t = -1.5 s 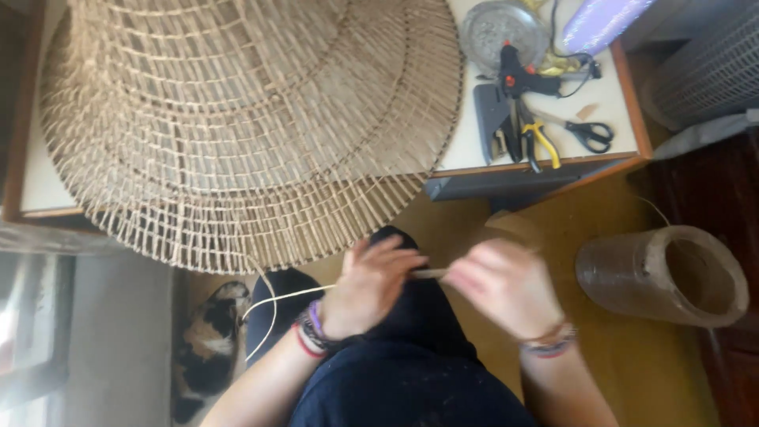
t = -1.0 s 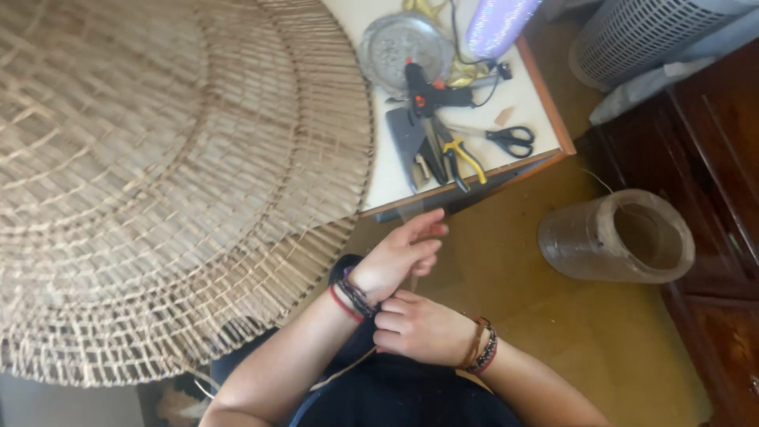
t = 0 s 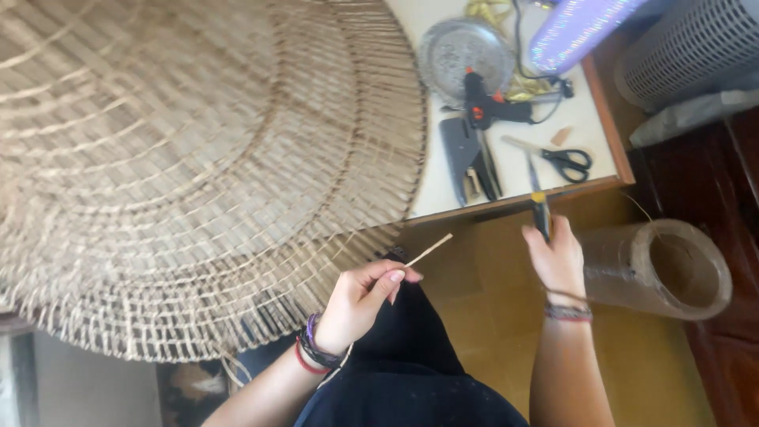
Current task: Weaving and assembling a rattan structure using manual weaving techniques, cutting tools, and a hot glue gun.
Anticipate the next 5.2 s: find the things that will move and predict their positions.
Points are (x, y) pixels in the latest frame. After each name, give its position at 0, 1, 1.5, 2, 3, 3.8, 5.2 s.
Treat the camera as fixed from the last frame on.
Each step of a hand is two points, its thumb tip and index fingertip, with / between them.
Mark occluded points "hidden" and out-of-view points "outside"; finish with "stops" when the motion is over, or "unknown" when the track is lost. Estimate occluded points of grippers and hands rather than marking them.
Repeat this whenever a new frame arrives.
yellow and black needle-nose pliers: (538, 199) (287, 334) (288, 332) (341, 314) (318, 308) (299, 328) (307, 333)
long thin rattan strand: (415, 260) (188, 390) (208, 385) (249, 310) (242, 322) (143, 375) (151, 407)
left hand: (398, 278)/(413, 279) (166, 342)/(170, 339) (194, 331)/(196, 334) (204, 338)/(196, 311) (228, 327)/(192, 311) (212, 324)/(206, 337) (219, 327)/(215, 337)
right hand: (529, 231)/(542, 230) (303, 371)/(280, 357) (306, 366)/(280, 354) (355, 330)/(350, 314) (334, 333)/(332, 308) (321, 358)/(303, 348) (331, 360)/(315, 355)

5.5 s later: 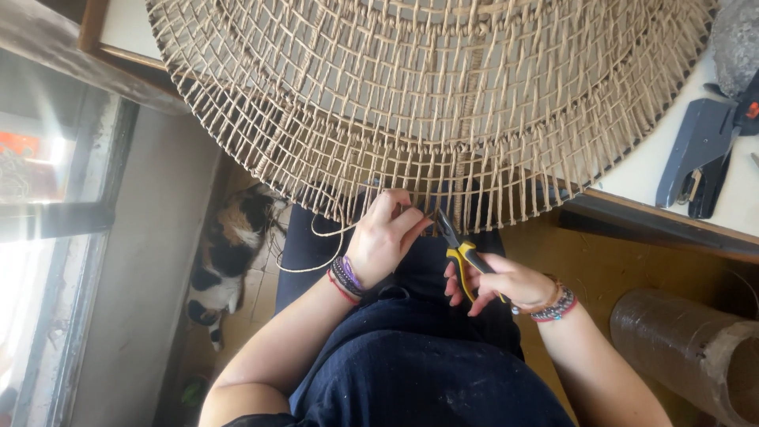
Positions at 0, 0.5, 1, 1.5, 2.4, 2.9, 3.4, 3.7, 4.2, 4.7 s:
yellow and black needle-nose pliers: (461, 253) (510, 247) (509, 233) (512, 242) (431, 259) (412, 234) (441, 235) (459, 247) (421, 239) (440, 236)
long thin rattan strand: (326, 261) (332, 257) (385, 206) (424, 209) (270, 173) (279, 172) (288, 170) (322, 172) (308, 170) (343, 184)
left hand: (430, 216)/(418, 219) (435, 228)/(412, 213) (414, 203)/(403, 215) (333, 188)/(331, 195) (379, 210)/(367, 216) (380, 197)/(363, 198) (376, 197)/(369, 197) (413, 212)/(416, 189) (394, 198)/(378, 205) (354, 205)/(359, 240)
right hand: (483, 287)/(451, 275) (516, 271)/(524, 247) (516, 257)/(528, 233) (512, 256)/(516, 240) (446, 289)/(433, 269) (433, 276)/(406, 261) (460, 267)/(468, 243) (470, 273)/(473, 263) (446, 280)/(417, 265) (445, 265)/(449, 254)

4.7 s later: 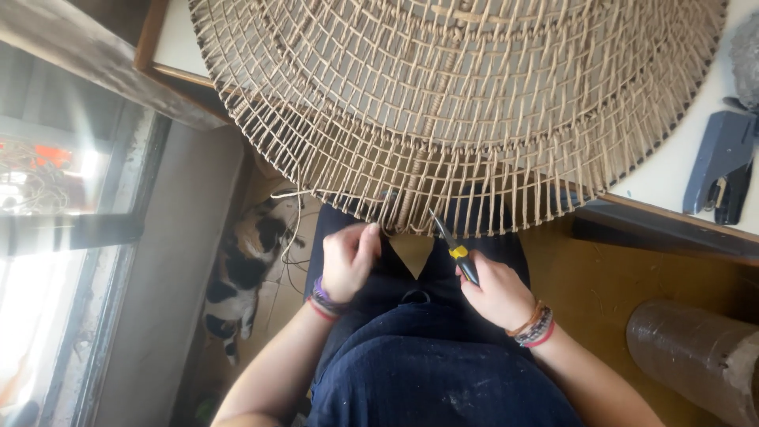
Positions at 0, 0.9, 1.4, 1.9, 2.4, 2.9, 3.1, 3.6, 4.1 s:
yellow and black needle-nose pliers: (459, 251) (619, 249) (648, 203) (670, 164) (687, 161) stops
long thin rattan strand: (362, 202) (431, 218) (431, 218) (431, 218) (424, 217) (420, 213) (417, 214) (444, 208) (467, 263)
left hand: (375, 223)/(379, 257) (354, 213)/(362, 208) (355, 211)/(374, 206) (355, 212)/(376, 208) (322, 205)/(343, 197) (309, 183)/(331, 186) (307, 187)/(333, 189) (313, 187)/(329, 187) (414, 265)/(423, 261)
right hand: (462, 279)/(465, 268) (582, 273)/(579, 255) (614, 217)/(642, 223) (634, 169)/(690, 181) (477, 232)/(486, 223) (498, 244)/(513, 254) (486, 236)/(498, 227) (514, 224)/(516, 237) (516, 208)/(516, 220)

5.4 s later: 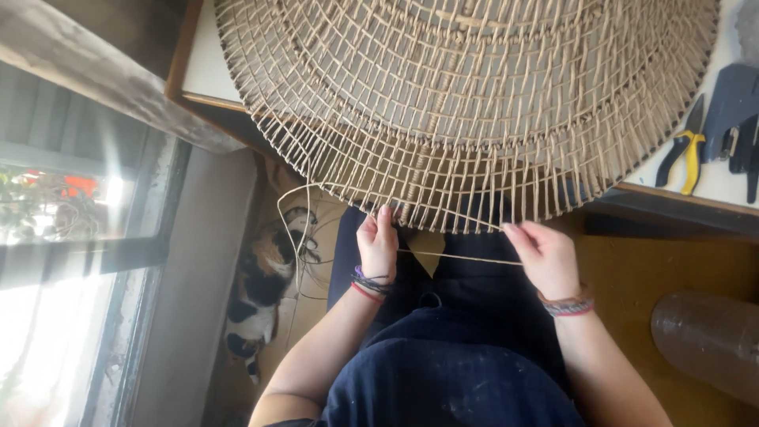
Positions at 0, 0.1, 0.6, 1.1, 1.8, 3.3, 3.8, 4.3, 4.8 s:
long thin rattan strand: (463, 257) (466, 260) (488, 271) (504, 285) (572, 269) (472, 312) stops
right hand: (503, 229)/(512, 241) (523, 228)/(520, 244) (537, 227)/(551, 232) (574, 245)/(591, 258) (453, 222)/(467, 214) (450, 217)/(467, 223) (462, 221)/(477, 228) (480, 222)/(497, 230) (480, 226)/(498, 232)

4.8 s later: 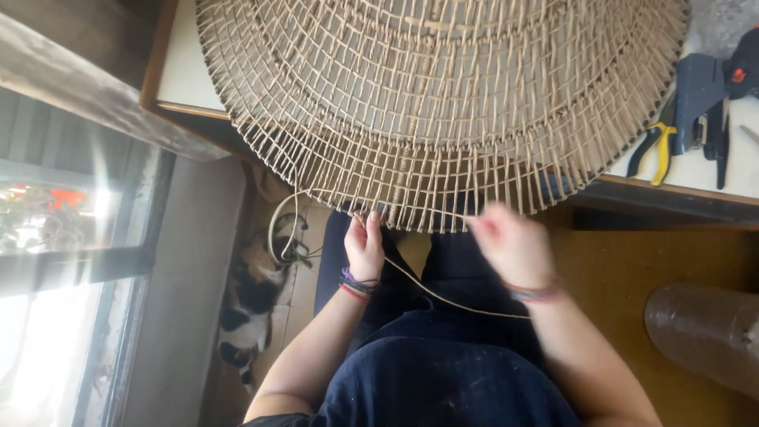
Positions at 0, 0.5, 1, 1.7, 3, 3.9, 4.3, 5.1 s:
right hand: (467, 221)/(485, 227) (490, 222)/(511, 235) (496, 221)/(511, 232) (524, 227)/(544, 221) (478, 219)/(499, 229) (431, 214)/(444, 216) (446, 224)/(452, 218) (552, 241)/(566, 256)

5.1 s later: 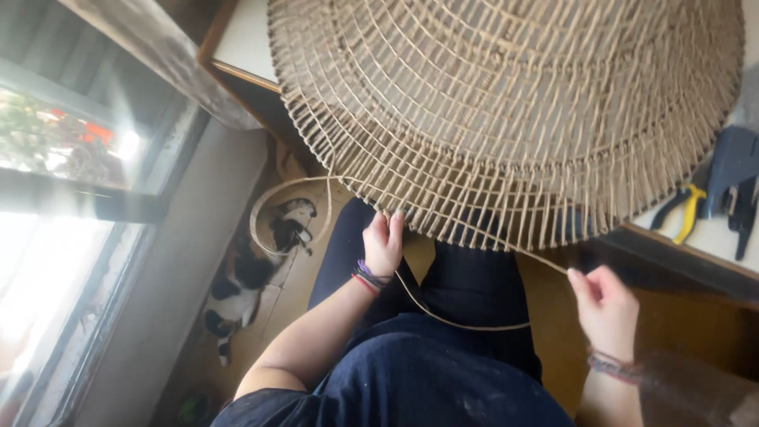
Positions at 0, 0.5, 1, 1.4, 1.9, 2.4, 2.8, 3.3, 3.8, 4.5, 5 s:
long thin rattan strand: (468, 327) (471, 328) (471, 325) (438, 297) (425, 307) (431, 311) (442, 308) (434, 321) (395, 224) (401, 235) (420, 290)
left hand: (399, 215)/(395, 230) (400, 219)/(395, 234) (401, 218)/(399, 230) (327, 184)/(335, 175) (331, 201)/(325, 169) (394, 218)/(392, 224) (397, 214)/(400, 217) (321, 185)/(345, 177) (346, 164)/(352, 156) (359, 168)/(361, 164) (352, 187)/(368, 175)
right hand: (571, 277)/(583, 294) (587, 275)/(602, 292) (565, 260)/(568, 275) (490, 225)/(503, 232) (502, 224)/(523, 255) (502, 247)/(498, 247) (560, 256)/(557, 255) (499, 230)/(515, 237) (507, 233)/(516, 230) (524, 242)/(543, 260) (529, 240)/(549, 261)

